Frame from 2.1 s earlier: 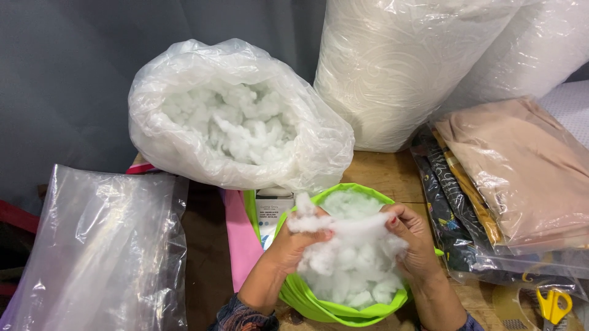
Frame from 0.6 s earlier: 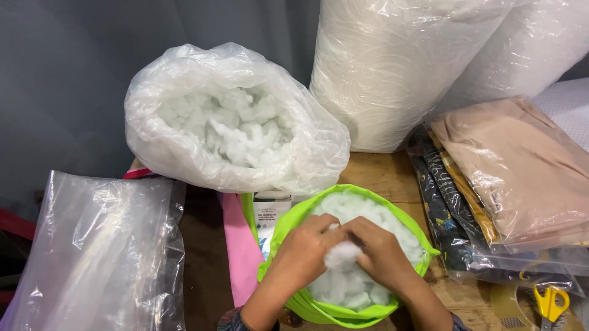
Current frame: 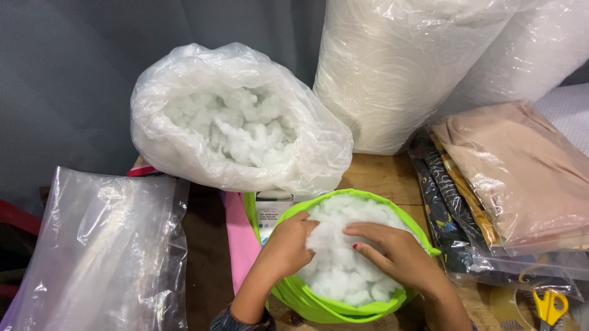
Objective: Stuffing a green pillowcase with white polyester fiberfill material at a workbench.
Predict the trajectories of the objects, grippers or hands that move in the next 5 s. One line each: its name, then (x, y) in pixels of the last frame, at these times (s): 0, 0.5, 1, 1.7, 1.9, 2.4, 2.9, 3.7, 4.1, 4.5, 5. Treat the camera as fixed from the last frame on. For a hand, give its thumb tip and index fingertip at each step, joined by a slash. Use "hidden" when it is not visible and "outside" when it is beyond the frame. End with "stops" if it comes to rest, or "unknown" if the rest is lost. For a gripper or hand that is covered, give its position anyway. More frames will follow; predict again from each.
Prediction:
clump of white polyester fiberfill: (326, 235) (333, 219) (318, 225) (329, 236) (327, 232) (319, 226) (312, 217) (288, 222) (302, 222) (321, 223) (336, 230)
left hand: (312, 249)/(318, 239) (335, 237)/(341, 200) (329, 238)/(330, 221) (328, 250)/(340, 236) (327, 248)/(339, 234) (319, 245)/(326, 209) (319, 233)/(321, 215) (299, 226)/(296, 208) (316, 235)/(314, 217) (322, 246)/(329, 205) (329, 247)/(341, 215)
right hand: (358, 248)/(348, 234) (364, 231)/(356, 208) (363, 226)/(362, 221) (347, 255)/(339, 233) (341, 264)/(337, 235) (341, 253)/(347, 224) (373, 228)/(377, 221) (305, 261)/(306, 241) (351, 232)/(344, 221) (351, 231)/(344, 211) (360, 236)/(359, 228)

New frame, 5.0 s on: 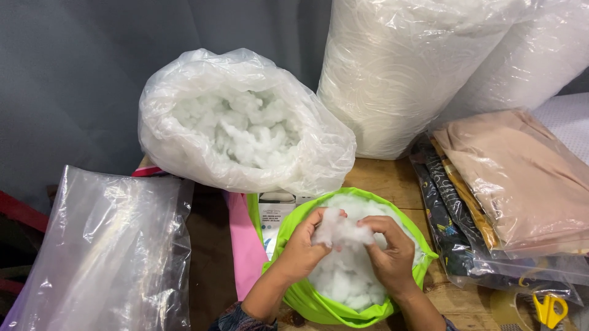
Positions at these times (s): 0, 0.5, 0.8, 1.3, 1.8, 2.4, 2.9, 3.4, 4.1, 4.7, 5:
clump of white polyester fiberfill: (339, 230) (315, 215) (323, 221) (323, 220) (317, 218) (313, 216) (334, 229) (328, 226) (347, 221) (354, 230) (354, 238)
left hand: (331, 246)/(343, 215) (320, 236)/(317, 201) (323, 234)/(328, 207) (336, 236)/(329, 208) (330, 232)/(327, 212) (328, 229)/(325, 212) (335, 239)/(342, 225) (335, 241)/(339, 211) (330, 233)/(328, 215) (341, 240)/(341, 226) (343, 244)/(349, 236)
right hand: (362, 236)/(361, 228) (375, 227)/(371, 223) (351, 243)/(354, 244) (354, 242)/(360, 227) (372, 230)/(369, 220) (397, 221)/(410, 213) (347, 246)/(350, 232) (356, 238)/(359, 218) (382, 227)/(385, 224) (367, 238)/(369, 206) (364, 247)/(361, 218)

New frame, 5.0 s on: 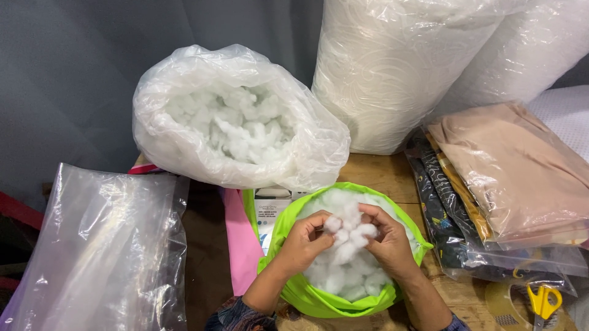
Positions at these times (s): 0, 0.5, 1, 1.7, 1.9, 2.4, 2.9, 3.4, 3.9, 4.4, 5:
clump of white polyester fiberfill: (349, 231) (352, 228) (340, 230) (316, 222) (316, 220) (330, 225) (328, 226) (328, 249) (335, 223) (320, 225) (343, 207)
green pillowcase: (345, 251) (345, 251) (345, 251) (345, 251) (345, 251) (345, 251) (345, 251) (345, 257) (344, 265) (344, 259) (347, 255)
left hand: (338, 237)/(343, 228) (335, 236)/(340, 216) (339, 236)/(337, 225) (321, 219)/(313, 214) (320, 219)/(312, 214) (331, 234)/(320, 222) (335, 233)/(329, 226) (312, 252)/(316, 250) (340, 229)/(341, 216) (327, 233)/(327, 220) (339, 216)/(336, 191)
right hand: (358, 240)/(356, 211) (363, 233)/(366, 228) (349, 246)/(349, 221) (418, 221)/(425, 216) (406, 220)/(417, 213) (344, 242)/(345, 231) (373, 230)/(371, 212) (343, 271)/(355, 254) (366, 246)/(362, 223) (344, 258)/(341, 228) (341, 227)/(338, 190)

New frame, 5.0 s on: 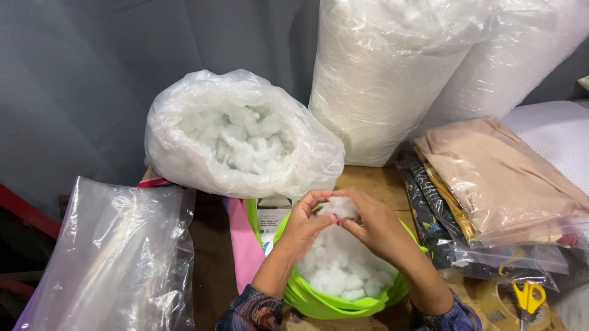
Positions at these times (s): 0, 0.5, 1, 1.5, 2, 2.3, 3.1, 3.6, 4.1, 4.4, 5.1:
clump of white polyester fiberfill: (339, 209) (325, 211) (338, 217) (312, 207) (319, 213) (313, 206) (324, 218) (320, 216) (311, 214) (313, 212) (308, 217)
left hand: (335, 218)/(332, 195) (323, 214)/(319, 210) (341, 238)/(332, 207) (318, 207)/(314, 206) (318, 209)/(311, 208) (319, 211)/(313, 209) (326, 224)/(328, 215) (333, 228)/(329, 210) (324, 217)/(320, 213) (317, 215)/(319, 207) (314, 214)/(322, 211)
right hand: (337, 225)/(334, 193) (365, 206)/(371, 188) (351, 218)/(362, 213) (389, 201)/(390, 206) (341, 230)/(341, 225) (326, 270)/(331, 266) (348, 222)/(344, 218) (356, 218)/(357, 215) (381, 208)/(387, 203) (382, 208)/(379, 209) (352, 252)/(349, 249)

